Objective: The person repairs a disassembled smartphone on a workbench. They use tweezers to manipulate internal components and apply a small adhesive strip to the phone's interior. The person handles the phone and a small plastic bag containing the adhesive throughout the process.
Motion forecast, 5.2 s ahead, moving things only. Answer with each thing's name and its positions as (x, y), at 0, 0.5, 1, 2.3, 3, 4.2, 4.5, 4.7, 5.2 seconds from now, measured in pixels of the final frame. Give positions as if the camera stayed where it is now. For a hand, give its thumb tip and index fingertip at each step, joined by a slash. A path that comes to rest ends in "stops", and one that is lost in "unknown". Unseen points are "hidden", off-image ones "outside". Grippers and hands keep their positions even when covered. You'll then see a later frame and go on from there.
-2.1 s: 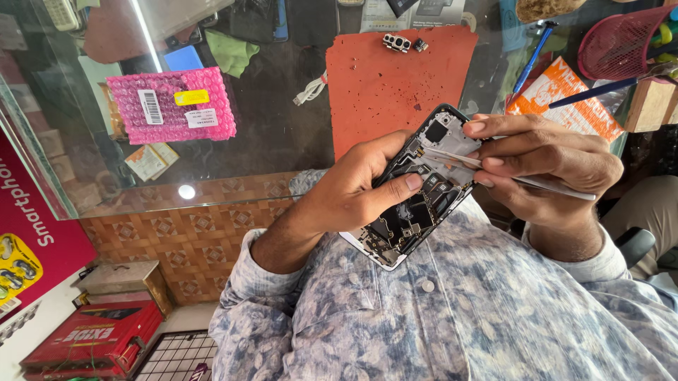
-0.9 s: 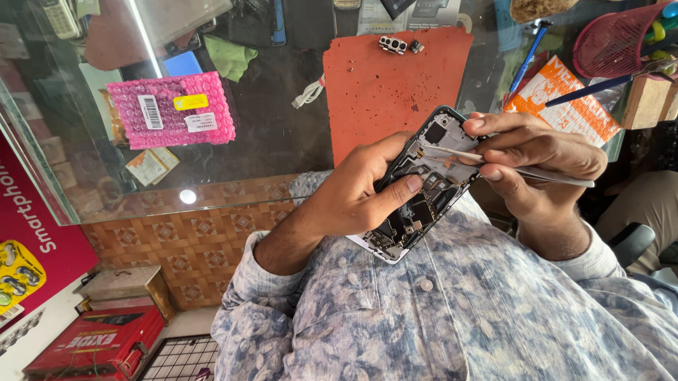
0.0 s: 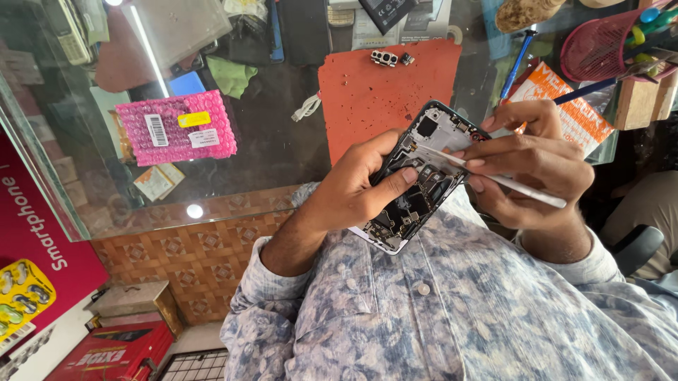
disassembled smartphone: (420, 178) (423, 180) (434, 166) (432, 161) (430, 160) (428, 109) (429, 102) (428, 96) (420, 98)
metal tweezers: (489, 176) (517, 162) (510, 168) (512, 146) (498, 146) (477, 133) (472, 130) (458, 136) (446, 129)
left hand: (416, 174)/(423, 162) (419, 178)/(432, 160) (423, 167)/(430, 141) (422, 163)/(427, 145) (422, 160)/(421, 153) (420, 141)/(418, 94) (420, 140)/(419, 99) (413, 150)/(420, 100) (420, 143)/(417, 100)
right hand: (469, 174)/(475, 162) (478, 170)/(485, 157) (475, 175)/(481, 164) (485, 157)/(495, 157) (476, 159)/(491, 148) (423, 118)/(428, 103) (421, 120)/(430, 110) (420, 130)/(431, 117) (426, 129)/(433, 118)

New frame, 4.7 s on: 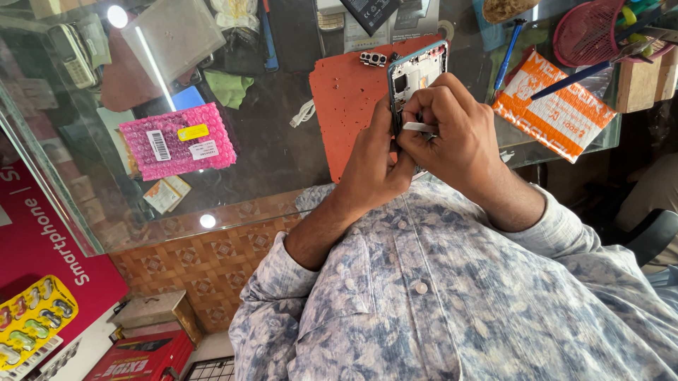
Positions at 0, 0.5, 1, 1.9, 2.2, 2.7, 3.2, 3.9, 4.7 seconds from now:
disassembled smartphone: (414, 91) (407, 93) (409, 105) (383, 114) (383, 114) (395, 113) (419, 134) (415, 129) (379, 109)
metal tweezers: (424, 128) (412, 122) (477, 102) (520, 31) (518, 34) (467, 72) stops
left hand: (404, 146)/(406, 95) (411, 138)/(404, 95) (410, 125)/(398, 79) (371, 106)/(383, 91) (370, 105)/(384, 89) (374, 118)/(386, 90) (392, 155)/(397, 103) (396, 159)/(393, 96) (371, 127)/(365, 79)
right hand: (409, 125)/(417, 111) (414, 124)/(419, 112) (439, 108)/(444, 107) (506, 47)/(504, 54) (508, 57)/(498, 48) (462, 71)/(462, 66) (494, 91)/(471, 97) (513, 91)/(489, 99) (570, 72)/(560, 66)

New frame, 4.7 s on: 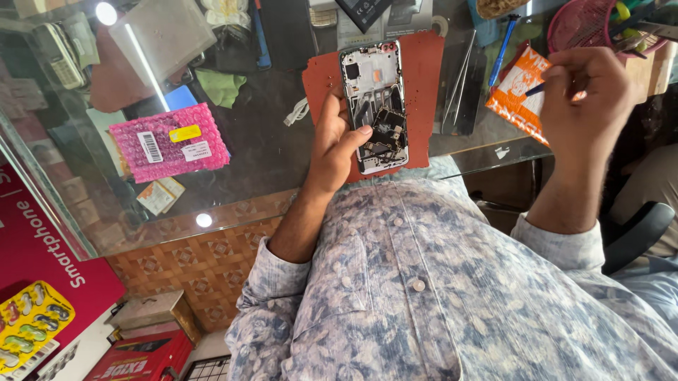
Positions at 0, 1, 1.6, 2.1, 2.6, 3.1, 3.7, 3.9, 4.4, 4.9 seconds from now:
disassembled smartphone: (376, 109) (390, 126) (387, 125) (367, 106) (470, 59) (394, 97) (369, 118) stops
small clear plastic bag: hidden hidden hidden hidden hidden hidden (552, 120) (453, 127) (408, 86) (410, 102)
left hand: (368, 127)/(363, 79) (358, 151)/(374, 94) (358, 148)/(371, 94) (340, 108)/(343, 88) (379, 95)/(354, 54) (354, 109)/(341, 95) (358, 123)/(342, 115) (360, 105)/(343, 113) (377, 49)/(370, 35) (405, 130)/(395, 103)
right hand: (566, 73)/(557, 67) (539, 78)/(529, 74) (535, 75)/(527, 74) (511, 82)/(511, 87) (607, 95)/(614, 86) (600, 76)/(604, 74) (573, 119)/(590, 109) (479, 121)/(476, 119) (428, 77)/(431, 79) (434, 94)/(439, 98)

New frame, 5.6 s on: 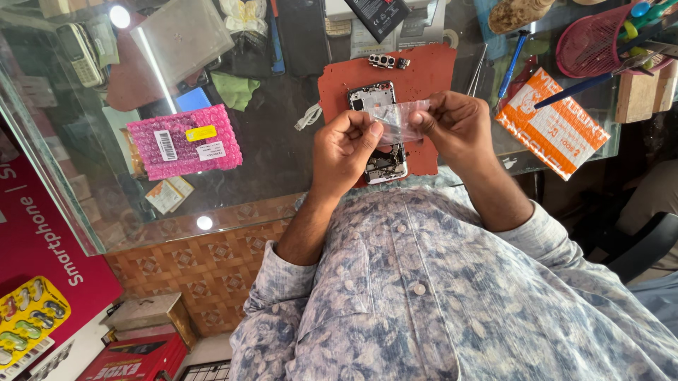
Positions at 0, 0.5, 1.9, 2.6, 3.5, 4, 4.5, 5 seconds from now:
small clear plastic bag: (399, 121) (401, 115) (393, 120) (398, 116) hidden hidden hidden (296, 90)
small adhesive flex strip: (390, 123) (390, 116) (398, 117) (406, 113) (412, 106) (412, 103) (412, 113) (420, 100)
left hand: (378, 127)/(379, 127) (372, 124)/(375, 122) (374, 120)/(371, 98) (377, 118)/(377, 108) (303, 93)/(300, 70) (312, 89)/(314, 75) (315, 84)/(309, 68) (344, 127)/(338, 116)
right hand: (414, 115)/(418, 117) (439, 105)/(433, 91) (416, 126)/(415, 110) (419, 111)/(417, 106) (422, 112)/(421, 113) (424, 109)/(424, 106) (422, 121)/(431, 106) (426, 103)/(426, 99)

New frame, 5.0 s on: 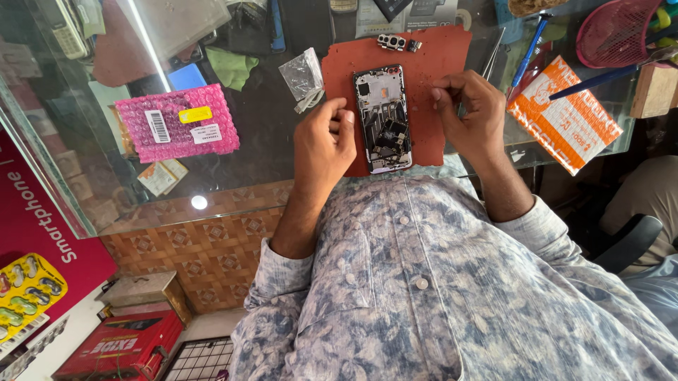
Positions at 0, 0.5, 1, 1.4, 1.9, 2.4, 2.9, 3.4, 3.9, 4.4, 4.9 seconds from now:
disassembled smartphone: (383, 119) (394, 122) (377, 109) (383, 110) (386, 111) (390, 103) stops
small adhesive flex strip: (431, 88) (432, 84) (430, 97) (401, 111) (398, 103) (408, 91) (395, 96) hidden hidden hidden (395, 106)
left hand: (350, 113)/(344, 101) (387, 127)/(371, 100) (366, 112)/(355, 87) (371, 119)/(361, 82) (374, 122)/(364, 82) (373, 118)/(354, 87) (374, 117)/(357, 84) (367, 114)/(359, 92) (364, 113)/(345, 85) (369, 116)/(349, 88) (370, 118)/(360, 95)
right hand: (437, 91)/(438, 86) (440, 86)/(439, 84) (441, 95)/(438, 90) (408, 115)/(405, 104) (405, 111)/(404, 97) (416, 101)/(413, 94) (410, 105)/(403, 98) (403, 105)/(403, 88) (396, 108)/(398, 97) (395, 103)/(402, 99) (405, 102)/(400, 105)

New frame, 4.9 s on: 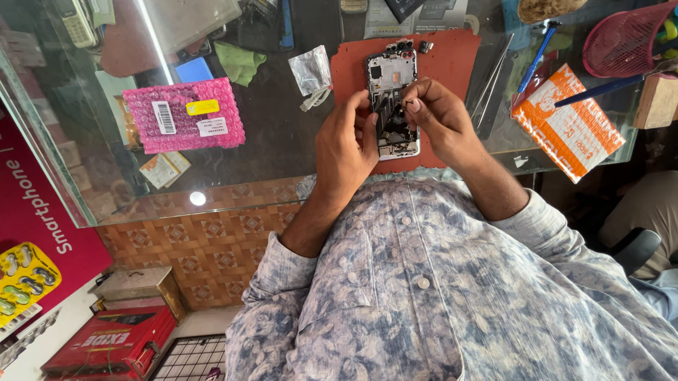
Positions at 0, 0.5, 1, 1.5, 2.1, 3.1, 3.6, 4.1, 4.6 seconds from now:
small adhesive flex strip: (402, 106) (385, 114) (377, 109) (375, 108) (372, 100) (373, 101) (401, 147) (414, 158) (410, 171)
left hand: (375, 117)/(367, 93) (384, 121)/(385, 124) (374, 110)/(370, 113) (377, 113)/(371, 96) (366, 105)/(367, 111) (373, 110)/(370, 111) (393, 159)/(393, 158) (404, 168)/(395, 152) (409, 188)/(401, 180)
right hand: (411, 101)/(406, 104) (405, 105)/(397, 104) (386, 109)/(385, 99) (387, 112)/(381, 104) (383, 107)/(377, 92) (384, 99)/(377, 91) (418, 148)/(418, 112) (422, 157)/(435, 131) (446, 180)/(439, 166)

